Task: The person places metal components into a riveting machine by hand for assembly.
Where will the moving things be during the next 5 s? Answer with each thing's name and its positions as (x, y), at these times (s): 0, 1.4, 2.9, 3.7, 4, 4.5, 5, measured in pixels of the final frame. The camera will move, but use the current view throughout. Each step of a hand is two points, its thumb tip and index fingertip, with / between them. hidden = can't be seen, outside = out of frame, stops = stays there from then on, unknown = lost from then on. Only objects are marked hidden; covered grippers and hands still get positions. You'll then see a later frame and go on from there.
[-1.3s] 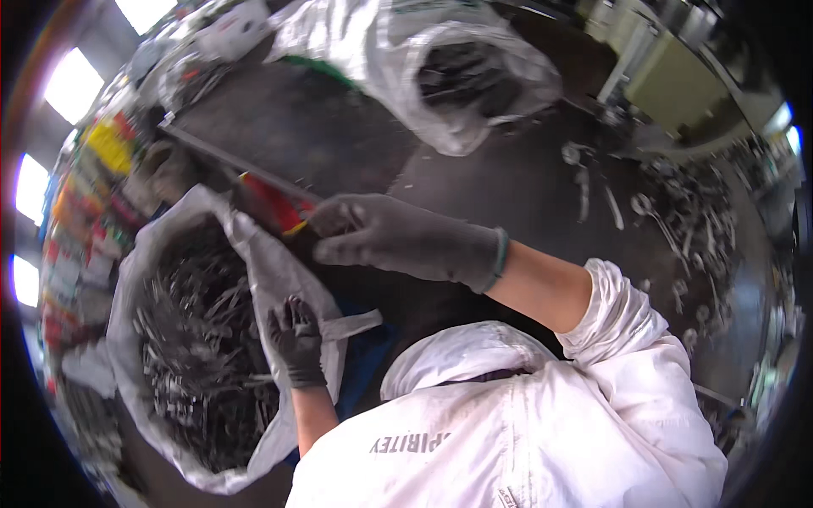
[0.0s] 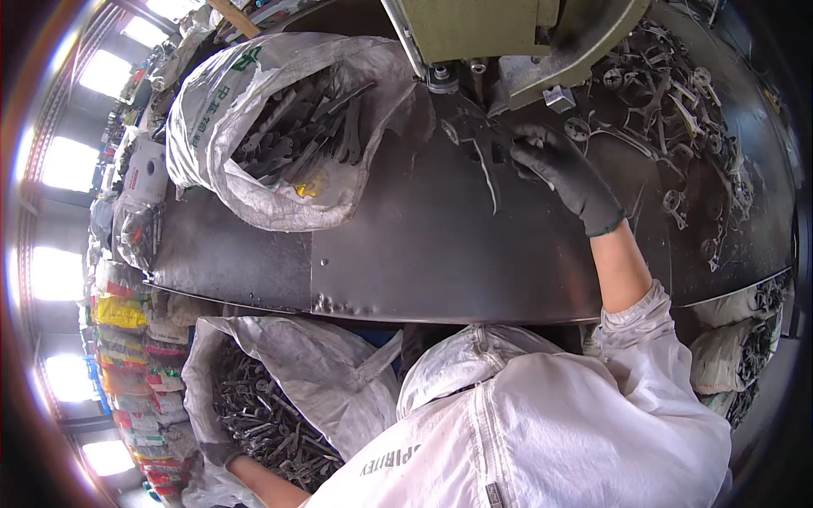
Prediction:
metal lever assembly with curved handles: (483, 150) (473, 156) (441, 210) stops
curved metal handle part: hidden (628, 236) (613, 245) (503, 164) (499, 169) (469, 150) (471, 156)
left hand: (203, 413)/(193, 411) (352, 121)/(334, 104) (430, 166)/(438, 173) (456, 152)/(466, 146) (452, 150)/(455, 150) (368, 120)/(360, 119) (362, 115)/(359, 112)
right hand: (517, 145)/(511, 134) (490, 151)/(483, 141) (631, 230)/(617, 211) (490, 136)/(486, 130) (491, 148)/(484, 140) stops

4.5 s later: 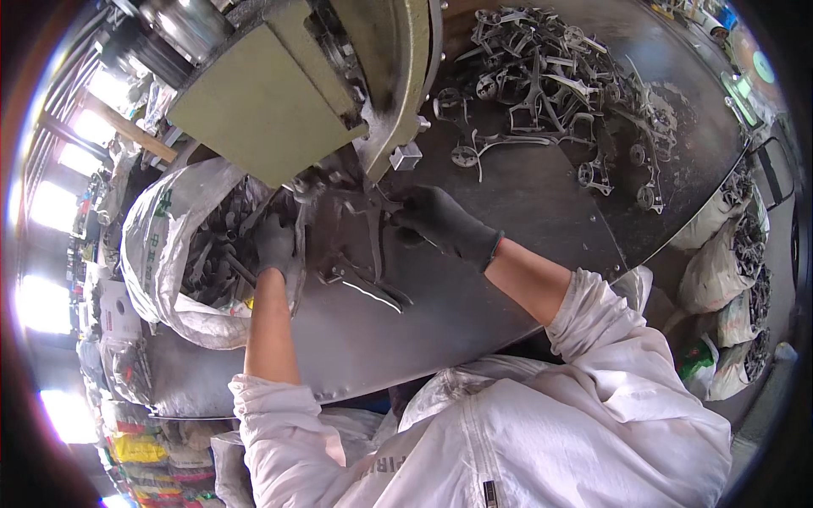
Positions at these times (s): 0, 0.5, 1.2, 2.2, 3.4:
curved metal handle part: (375, 218) (378, 224) (388, 229) stops
metal handle with round cup end: (650, 185) (650, 185) (650, 185) (650, 185) (593, 175)
left hand: (288, 216)/(282, 217) (277, 218)/(275, 215) (303, 263)/(299, 262) (302, 318)/(285, 308) (309, 320)/(287, 308)
right hand: (395, 217)/(389, 205) (396, 213)/(392, 206) (405, 220)/(401, 216) (650, 201)/(671, 181) (602, 93)/(615, 88)

